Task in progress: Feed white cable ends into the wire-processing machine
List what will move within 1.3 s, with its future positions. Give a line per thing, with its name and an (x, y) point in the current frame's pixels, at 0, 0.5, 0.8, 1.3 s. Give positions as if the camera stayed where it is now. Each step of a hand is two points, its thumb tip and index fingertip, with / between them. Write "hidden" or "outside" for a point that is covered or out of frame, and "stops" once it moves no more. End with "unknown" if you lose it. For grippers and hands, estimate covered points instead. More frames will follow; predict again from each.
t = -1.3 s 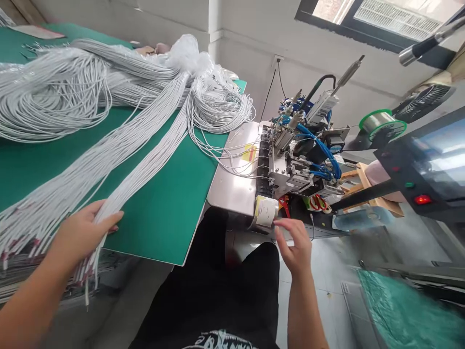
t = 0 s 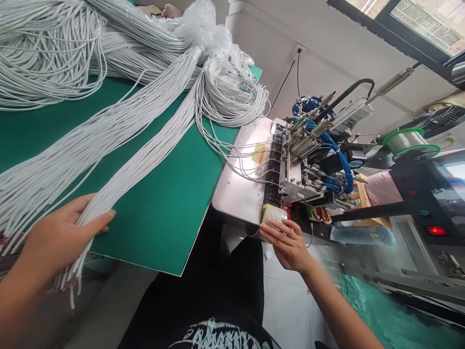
right hand: (276, 243)/(262, 233) (268, 232)/(266, 212) (266, 225)/(263, 210) (267, 220)/(264, 203)

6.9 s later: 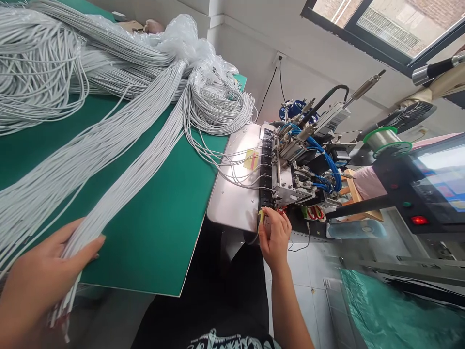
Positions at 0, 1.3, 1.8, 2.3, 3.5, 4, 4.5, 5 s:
bundle of white cables: hidden hidden (131, 183) (155, 192) (202, 191) (208, 176) (208, 171) (216, 171)
single white cable: hidden hidden hidden hidden hidden (276, 258) (267, 237) (276, 226)
right hand: (264, 224)/(266, 210) (261, 229)/(262, 217) (262, 234)/(259, 226) (286, 258)/(272, 253) (249, 275)/(236, 264) (298, 283)/(289, 284) (299, 247)/(289, 245) (284, 232)/(275, 225)

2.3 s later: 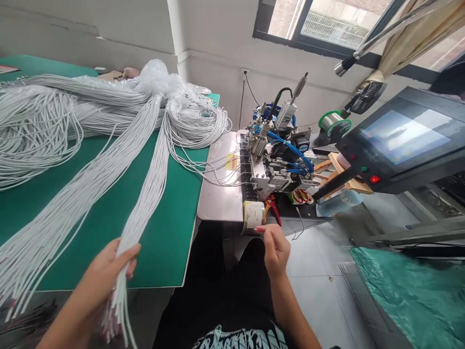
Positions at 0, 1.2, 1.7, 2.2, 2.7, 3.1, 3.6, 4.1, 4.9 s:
bundle of white cables: (147, 201) (181, 189) (190, 180) (190, 177) (195, 175) (197, 174) (198, 172) (196, 172) (196, 177)
single white cable: hidden hidden (258, 235) (250, 221) (254, 209) (256, 206) (250, 200) (249, 199) (251, 194)
left hand: (150, 244)/(143, 248) (222, 214)/(230, 205) (236, 208)/(239, 203) (236, 210)/(237, 206) (236, 210)/(238, 203) (238, 209)/(239, 203) (238, 208)/(241, 202) (238, 209)/(243, 206) (237, 197)/(247, 198)
right hand: (265, 232)/(254, 231) (224, 241)/(217, 240) (274, 247)/(270, 252) (274, 221)/(269, 223) (257, 210)/(251, 208) (258, 207)/(254, 208) (261, 202)/(258, 206) (259, 192)/(256, 198) (263, 195)/(263, 200)

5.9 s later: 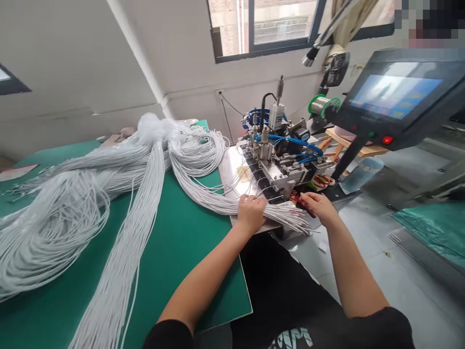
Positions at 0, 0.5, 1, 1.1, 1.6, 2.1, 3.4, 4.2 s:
bundle of white cables: (214, 202) (216, 201) (218, 199) (220, 198) (224, 198) (219, 199) (216, 201) (214, 202)
single white cable: hidden hidden hidden hidden hidden (286, 209) (282, 198) (276, 197)
right hand: (298, 193)/(298, 200) (310, 191)/(307, 197) (313, 192)/(310, 198) (313, 192)/(310, 197) (316, 194)/(312, 199) (307, 207)/(304, 211) (294, 189)/(291, 194) (285, 194)/(286, 196)

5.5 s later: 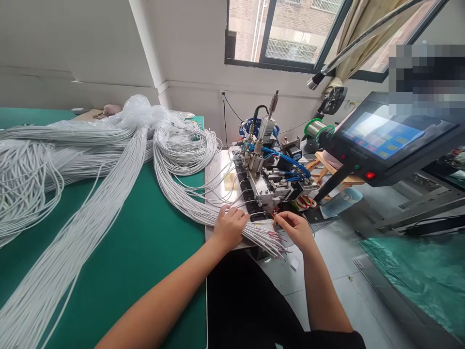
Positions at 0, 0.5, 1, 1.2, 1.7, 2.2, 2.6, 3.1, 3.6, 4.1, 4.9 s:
single white cable: hidden (261, 223) (259, 222) (259, 216) (261, 215) (260, 212) (260, 213) (259, 212) hidden hidden hidden
single white cable: hidden hidden hidden hidden hidden hidden hidden hidden (267, 228) (264, 220) (264, 218)
left hand: (240, 225)/(249, 218) (241, 227)/(251, 219) (245, 224)/(250, 220) (243, 222)/(248, 218) (245, 222)/(251, 219) (241, 223)/(253, 215) (242, 224)/(253, 214) (242, 224)/(252, 215) (245, 223)/(253, 218) (251, 229)/(252, 221) (249, 226)/(252, 224)
right hand: (277, 217)/(277, 221) (277, 222)/(275, 225) (268, 219)/(269, 225) (270, 213)/(270, 217) (271, 210)/(271, 214) (270, 209)/(271, 215) (269, 210)/(270, 216) (283, 216)/(280, 223) (283, 230)/(280, 234) (275, 214)/(274, 219) (273, 208)/(270, 214)

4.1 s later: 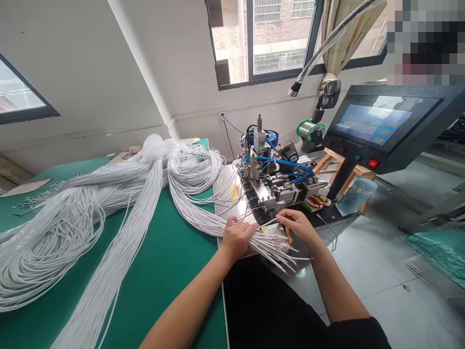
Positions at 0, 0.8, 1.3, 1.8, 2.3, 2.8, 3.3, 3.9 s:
single white cable: hidden hidden hidden hidden hidden (273, 236) (272, 224) (267, 219)
right hand: (277, 217)/(279, 222) (274, 211)/(275, 218) (274, 215)/(277, 221) (274, 215)/(277, 222) (290, 238)/(290, 242) (291, 242)/(290, 245) (286, 224)/(283, 225) (280, 213)/(274, 214)

